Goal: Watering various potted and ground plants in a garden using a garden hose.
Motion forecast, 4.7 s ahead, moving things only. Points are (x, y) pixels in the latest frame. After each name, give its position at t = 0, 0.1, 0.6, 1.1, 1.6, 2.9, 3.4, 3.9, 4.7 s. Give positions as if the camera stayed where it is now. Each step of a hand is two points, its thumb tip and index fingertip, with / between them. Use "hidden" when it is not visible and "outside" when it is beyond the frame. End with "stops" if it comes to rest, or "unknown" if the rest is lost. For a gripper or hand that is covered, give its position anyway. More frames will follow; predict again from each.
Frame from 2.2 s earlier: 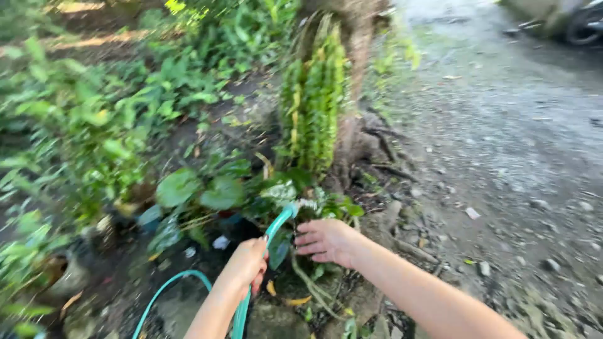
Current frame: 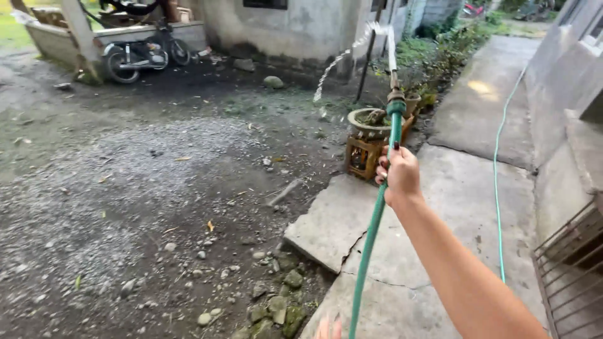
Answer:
green garden hose: (395, 132) (394, 126) (394, 119) (423, 79) (420, 64) (408, 86) (414, 57) (408, 59) (407, 63)
left hand: (339, 312)/(342, 298) (361, 295)/(344, 270) (395, 162)/(393, 163) (422, 104)/(422, 109) (418, 78)/(420, 84) (405, 93)/(408, 99) (419, 62)/(416, 69) (415, 62)/(410, 69) (414, 64)/(410, 71)
right hand: (391, 149)/(384, 150) (394, 139)/(387, 140) (392, 130)/(388, 129) (419, 89)/(415, 88) (415, 68)/(412, 70) (405, 90)/(403, 91) (410, 63)/(406, 64) (402, 65)/(398, 68) (401, 69)/(397, 72)

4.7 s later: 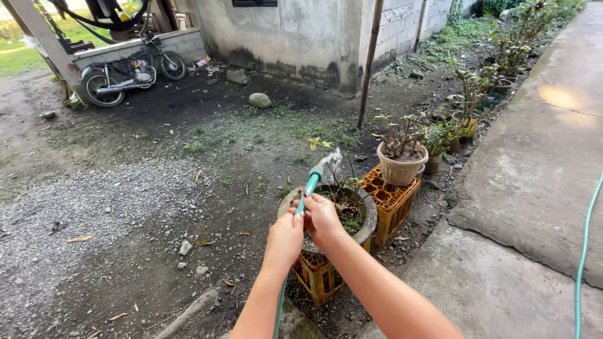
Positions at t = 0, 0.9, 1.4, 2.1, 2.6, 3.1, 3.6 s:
green garden hose: (310, 187) (296, 232) (321, 232) (325, 232) (309, 234) (292, 235) (292, 236)
left hand: (302, 215)/(303, 221) (282, 260)/(285, 274) (306, 261)/(308, 277) (311, 264)/(313, 281) (296, 267)/(298, 283) (282, 270)/(287, 282) (281, 269)/(285, 281)
right hand: (303, 195)/(301, 194) (289, 242)/(285, 243) (314, 240)/(311, 239) (319, 244)/(315, 242) (302, 248)/(298, 245) (288, 249)/(284, 247) (287, 249)/(283, 247)

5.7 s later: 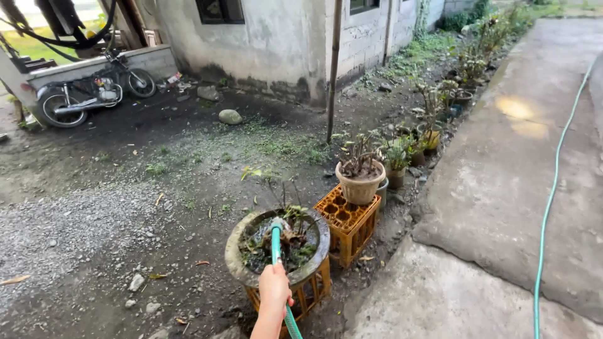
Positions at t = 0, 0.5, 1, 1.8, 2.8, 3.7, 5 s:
green garden hose: (276, 247) (309, 196) (367, 158) (387, 137) (380, 137) (371, 157) (386, 130)
left hand: (276, 264)/(286, 274) (324, 203)/(335, 206) (364, 169)/(370, 177) (385, 152)/(390, 158) (379, 154)/(383, 163) (372, 171)/(371, 182) (385, 140)/(390, 148)

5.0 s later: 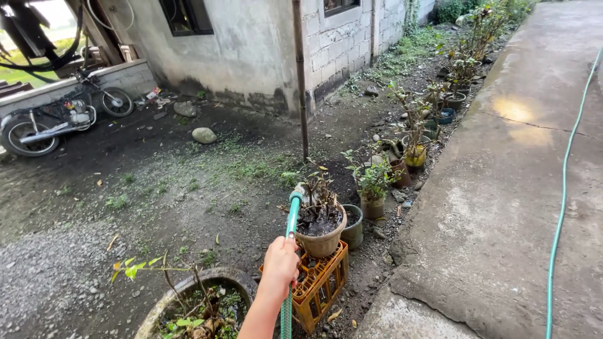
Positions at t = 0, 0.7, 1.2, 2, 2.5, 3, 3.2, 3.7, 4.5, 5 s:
green garden hose: (293, 218) (312, 191) (347, 214) (330, 214) (339, 213) (332, 219) (339, 219) (353, 213) (361, 195) (368, 188)
left hand: (289, 236)/(298, 249) (313, 204)/(323, 210) (328, 188)/(341, 190) (333, 232)/(345, 239) (339, 236)/(348, 240) (337, 240)/(344, 242) (345, 237)/(356, 242) (355, 230)/(364, 235) (363, 210)/(368, 217) (372, 203)/(377, 212)

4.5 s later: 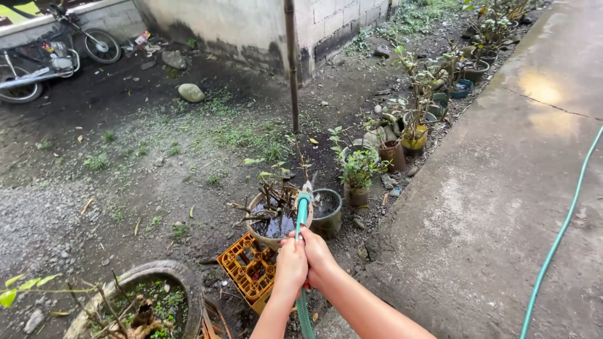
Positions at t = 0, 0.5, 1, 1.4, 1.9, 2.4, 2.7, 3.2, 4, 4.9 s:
green garden hose: (301, 215) (314, 204) (332, 204) (334, 196) (344, 193) (349, 194) (341, 201) (320, 207) (327, 188) (359, 164)
left hand: (297, 237)/(307, 242) (315, 225)/(323, 234) (334, 226)/(342, 233) (338, 221)/(345, 227) (345, 218)/(351, 222) (347, 216)/(354, 221) (336, 219)/(341, 228) (315, 225)/(318, 234) (326, 209)/(330, 215) (354, 180)/(360, 191)
right hand: (297, 233)/(280, 239) (313, 216)/(297, 222) (335, 216)/(318, 224) (340, 213)/(321, 221) (344, 211)/(324, 219) (346, 212)/(326, 220) (335, 215)/(314, 222) (317, 217)/(297, 224) (329, 204)/(308, 210) unknown

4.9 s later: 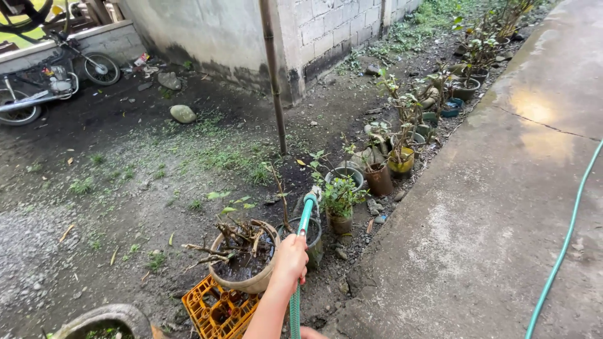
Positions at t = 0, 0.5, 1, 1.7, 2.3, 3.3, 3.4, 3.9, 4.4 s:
green garden hose: (305, 218) (336, 210) (339, 204) (361, 184) (325, 208) (330, 225) (331, 225) (335, 227) (334, 220)
left hand: (300, 236)/(305, 249) (331, 225)/(338, 237) (345, 211)/(357, 219) (368, 194)/(379, 202) (319, 229)/(328, 237) (330, 254)/(340, 266) (330, 257)/(339, 266) (334, 254)/(343, 266) (333, 246)/(342, 258)

